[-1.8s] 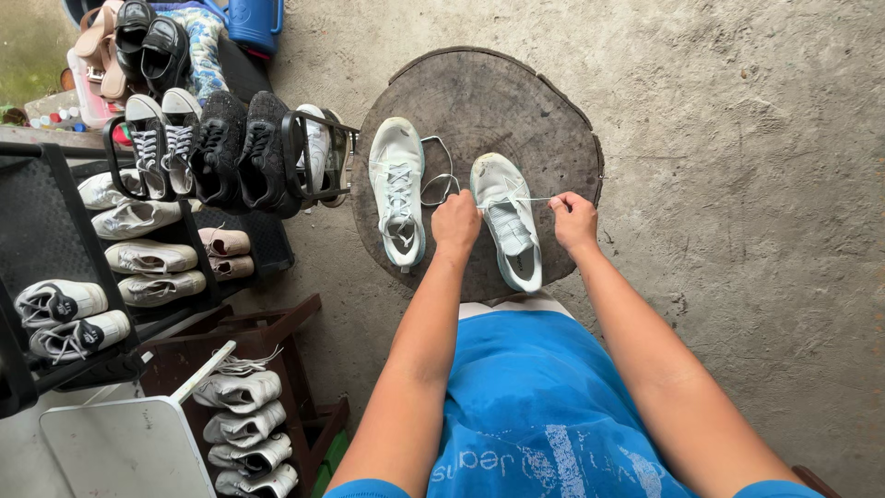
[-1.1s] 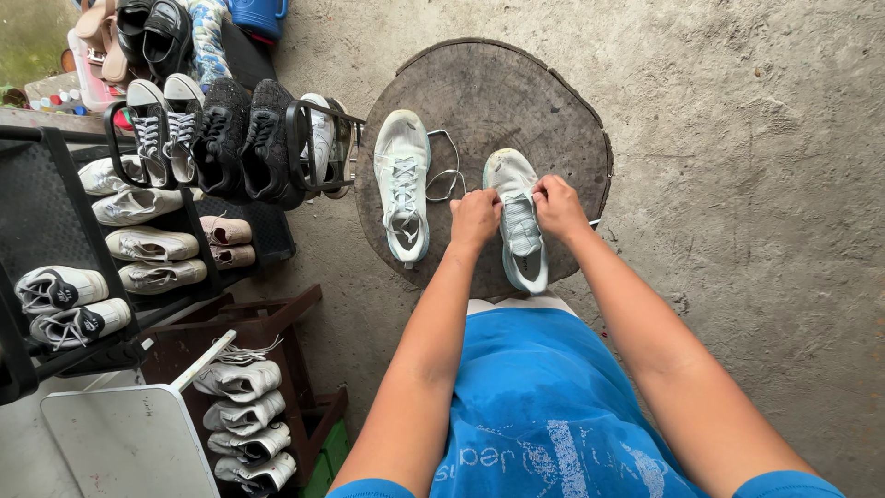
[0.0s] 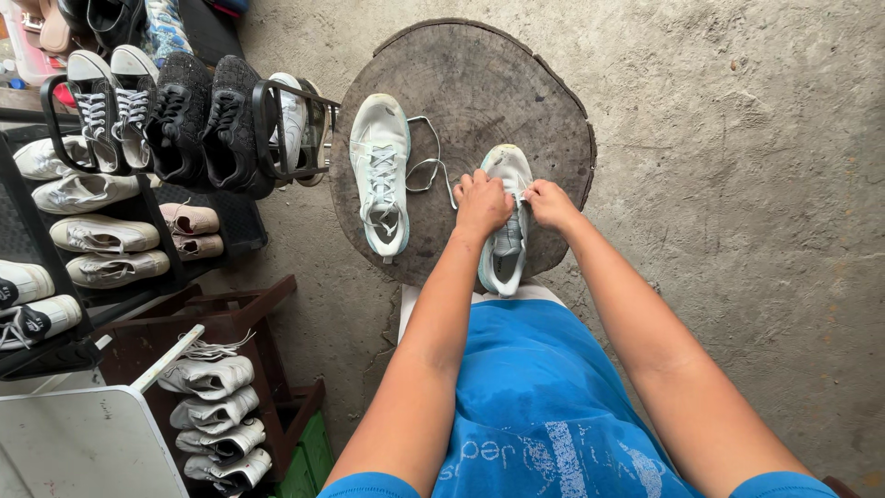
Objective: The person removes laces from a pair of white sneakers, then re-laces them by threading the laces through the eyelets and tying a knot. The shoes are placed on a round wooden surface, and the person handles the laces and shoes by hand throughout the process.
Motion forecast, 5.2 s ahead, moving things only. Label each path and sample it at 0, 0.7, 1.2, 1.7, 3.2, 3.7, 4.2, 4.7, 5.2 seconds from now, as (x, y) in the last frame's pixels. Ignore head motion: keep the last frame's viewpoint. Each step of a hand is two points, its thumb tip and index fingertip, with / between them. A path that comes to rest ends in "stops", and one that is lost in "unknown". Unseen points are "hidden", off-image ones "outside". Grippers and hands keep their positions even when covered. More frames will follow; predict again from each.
white sneaker: (505, 221) (517, 226) (526, 278) (522, 444) (480, 234) (496, 224) (489, 218) (489, 221) (488, 228)
white shoelace: (512, 192) (517, 204) (546, 254) (549, 400) (496, 194) (512, 192) (508, 199) (510, 200) (514, 211)
left hand: (507, 197)/(498, 193) (474, 212)/(467, 208) (529, 251)/(515, 255) (534, 309)/(570, 283) (483, 215)/(475, 213) (499, 213)/(493, 212) (496, 215)/(493, 214) (503, 219)/(501, 222) (471, 227)/(465, 214)
right hand: (523, 191)/(526, 196) (565, 198)/(572, 205) (582, 270)/(586, 280) (682, 421)/(620, 397) (511, 209)/(522, 207) (513, 222)/(517, 202) (506, 231)/(507, 207) (512, 223)/(511, 217) (589, 218)/(593, 211)

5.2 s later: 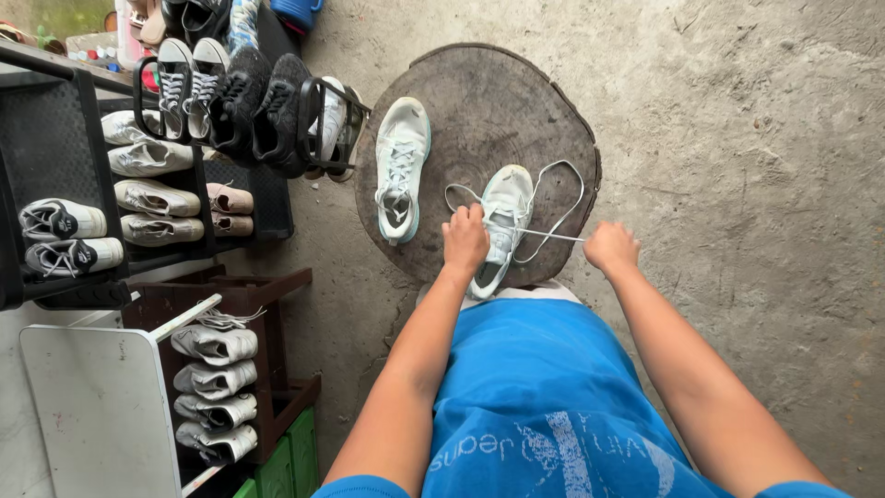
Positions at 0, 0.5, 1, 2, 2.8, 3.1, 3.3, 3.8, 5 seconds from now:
white sneaker: (499, 231) (494, 232) (478, 232) (477, 235) (484, 233) (487, 225) (490, 226) (494, 234) (493, 234)
white shoelace: (526, 225) (522, 223) (501, 212) (504, 216) (504, 224) (513, 265) (522, 266) (508, 240) (521, 211)
left hand: (484, 228)/(480, 214) (476, 230)/(460, 214) (461, 232)/(446, 217) (464, 234)/(458, 219) (506, 226)/(503, 228) (513, 238)/(517, 236) (513, 247)/(517, 246) (487, 227)/(471, 212) (479, 228)/(478, 226)
right hand: (594, 240)/(599, 235) (543, 234)/(546, 228) (500, 233)/(503, 227) (509, 209)/(509, 205) (556, 155)/(544, 149) (594, 140)/(583, 137) (634, 151)/(623, 149) (526, 180)/(520, 173) (488, 225)/(490, 223)

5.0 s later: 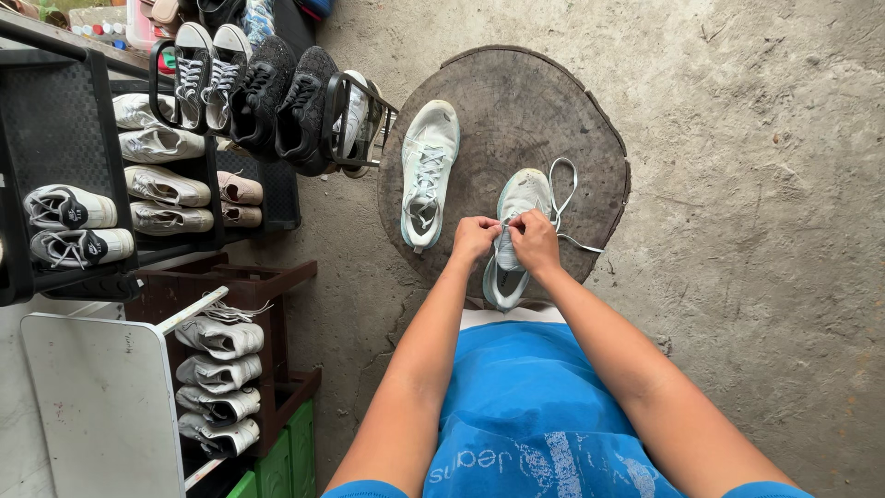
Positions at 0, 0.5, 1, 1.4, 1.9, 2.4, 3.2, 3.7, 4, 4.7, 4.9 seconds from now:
white sneaker: (514, 237) (513, 237) (513, 237) (514, 237) (501, 224) (538, 226) (544, 233) (545, 232) (549, 231) (558, 206) (555, 206)
white shoelace: (545, 214) (547, 214) (548, 214) (549, 213) (517, 209) (532, 218) (534, 223) (522, 222) (560, 220) (689, 282) (702, 246)
left hand: (499, 229)/(498, 226) (500, 229)/(499, 227) (498, 224)/(500, 227) (501, 227)/(501, 228) (469, 225)/(467, 233) (482, 239)/(481, 223) (522, 229)/(518, 231) (477, 248)/(477, 246) (555, 238)/(545, 241) (676, 295)/(697, 283) (666, 276)/(698, 262)
right hand: (511, 228)/(513, 226) (509, 229)/(514, 227) (508, 228)/(512, 227) (509, 229)/(512, 228) (515, 237)/(525, 213) (548, 241)/(578, 205) (555, 238)/(574, 218) (560, 237)/(578, 223) (556, 243)/(569, 228) (547, 245)/(555, 239) (551, 245)/(556, 241)

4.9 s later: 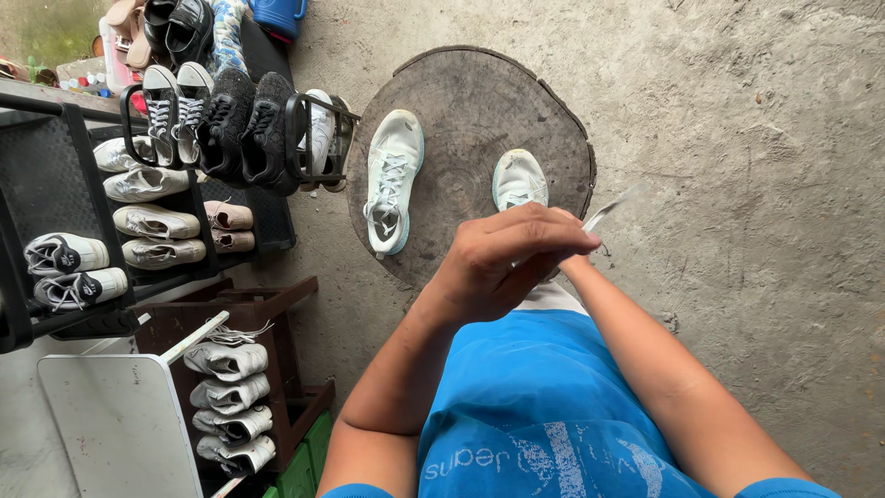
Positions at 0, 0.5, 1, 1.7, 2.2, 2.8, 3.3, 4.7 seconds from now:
white sneaker: (520, 194) (505, 218) (502, 219) (501, 219) (494, 221) (492, 222) (492, 223) (499, 222)
white shoelace: (595, 219) (502, 201) (495, 206) (494, 207) (519, 225) (513, 222) (497, 215) (512, 220)
left hand: (570, 252)/(589, 234) (520, 204)/(517, 200) (515, 223)/(511, 220) (511, 223)/(509, 225) (499, 233)/(500, 229) (477, 232)/(475, 208) (475, 233)/(463, 214) (498, 234)/(494, 212)
right hand: (520, 233)/(526, 228) (525, 225)/(521, 220) (524, 225)/(519, 219) (525, 227)/(520, 220) (600, 223)/(603, 217) (585, 221)/(589, 216) (517, 228)/(518, 222) (521, 228)/(521, 229)

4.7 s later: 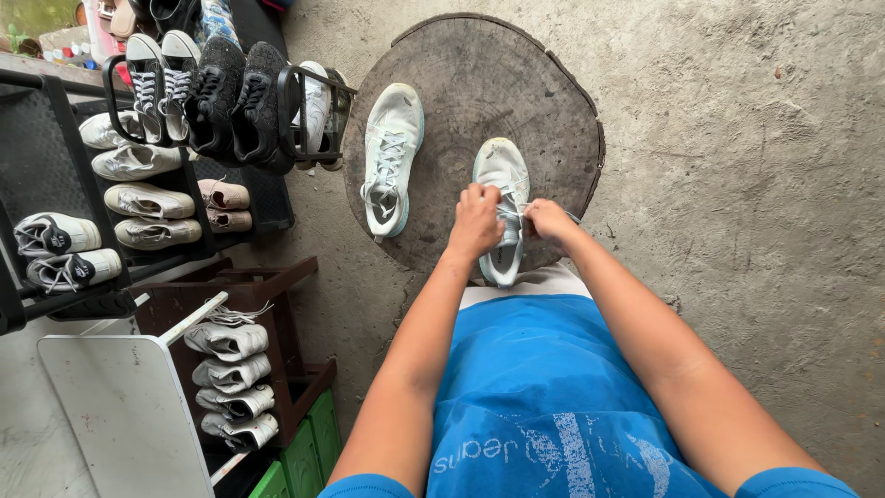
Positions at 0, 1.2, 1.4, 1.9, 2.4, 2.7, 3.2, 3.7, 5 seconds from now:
white shoelace: (514, 208) (520, 211) (523, 212) (508, 205) (498, 207) (491, 242) (496, 275) (472, 261) (498, 185)
left hand: (501, 222)/(497, 199) (514, 219)/(505, 214) (511, 224)/(506, 206) (477, 220)/(479, 207) (472, 218)/(470, 207) (471, 217)/(469, 207) (472, 216)/(467, 207) (475, 216)/(469, 208) (473, 206)/(475, 204)
right hand: (524, 216)/(524, 217) (522, 222)/(523, 229) (529, 220)/(526, 226) (525, 213)/(529, 211) (530, 228)/(509, 231) (550, 280)/(525, 279) (586, 365)/(572, 352) (611, 273)/(605, 267) (488, 210)/(492, 208)

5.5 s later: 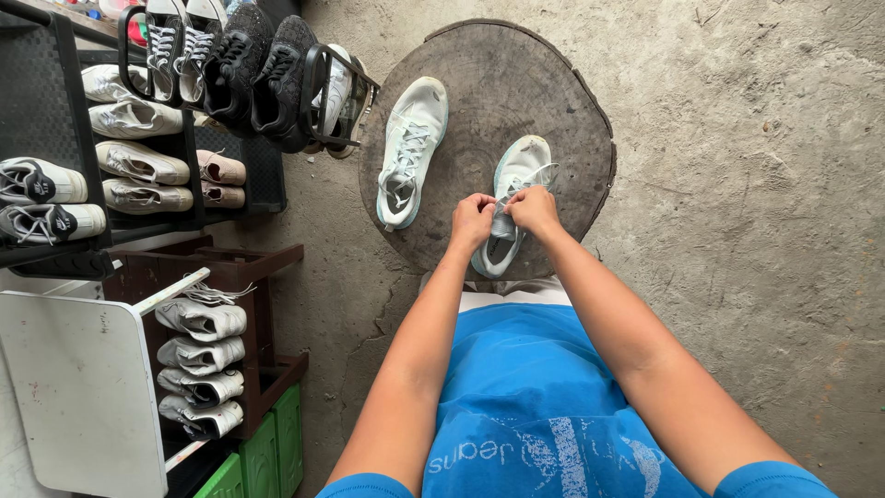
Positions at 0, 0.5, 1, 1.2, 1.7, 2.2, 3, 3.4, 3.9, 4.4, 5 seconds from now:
white sneaker: (512, 205) (512, 202) (522, 194) (528, 194) (531, 198) (526, 202) (536, 200) (544, 194) (496, 188) (503, 172) (507, 164)
white shoelace: (519, 185) (514, 181) (518, 193) (525, 190) (523, 196) (517, 202) (548, 195) (565, 197) (482, 203) (507, 163) (510, 159)
left hand: (492, 205)/(493, 202) (495, 203)/(493, 205) (477, 223)/(471, 214) (514, 211)/(507, 211) (480, 220)/(474, 213) (468, 226)/(465, 225) (522, 224)/(509, 235) (529, 260)/(529, 264) (450, 217)/(464, 198) (502, 164)/(502, 164) (504, 176)/(499, 176)
right hand: (507, 208)/(509, 207) (505, 208)/(508, 205) (531, 208)/(551, 183) (533, 206)/(554, 188) (547, 200)/(557, 199) (547, 204)/(556, 205) (537, 253)/(538, 228) (534, 231)/(538, 217) (512, 218)/(511, 217) (519, 190)/(515, 191) (519, 183)/(518, 184)

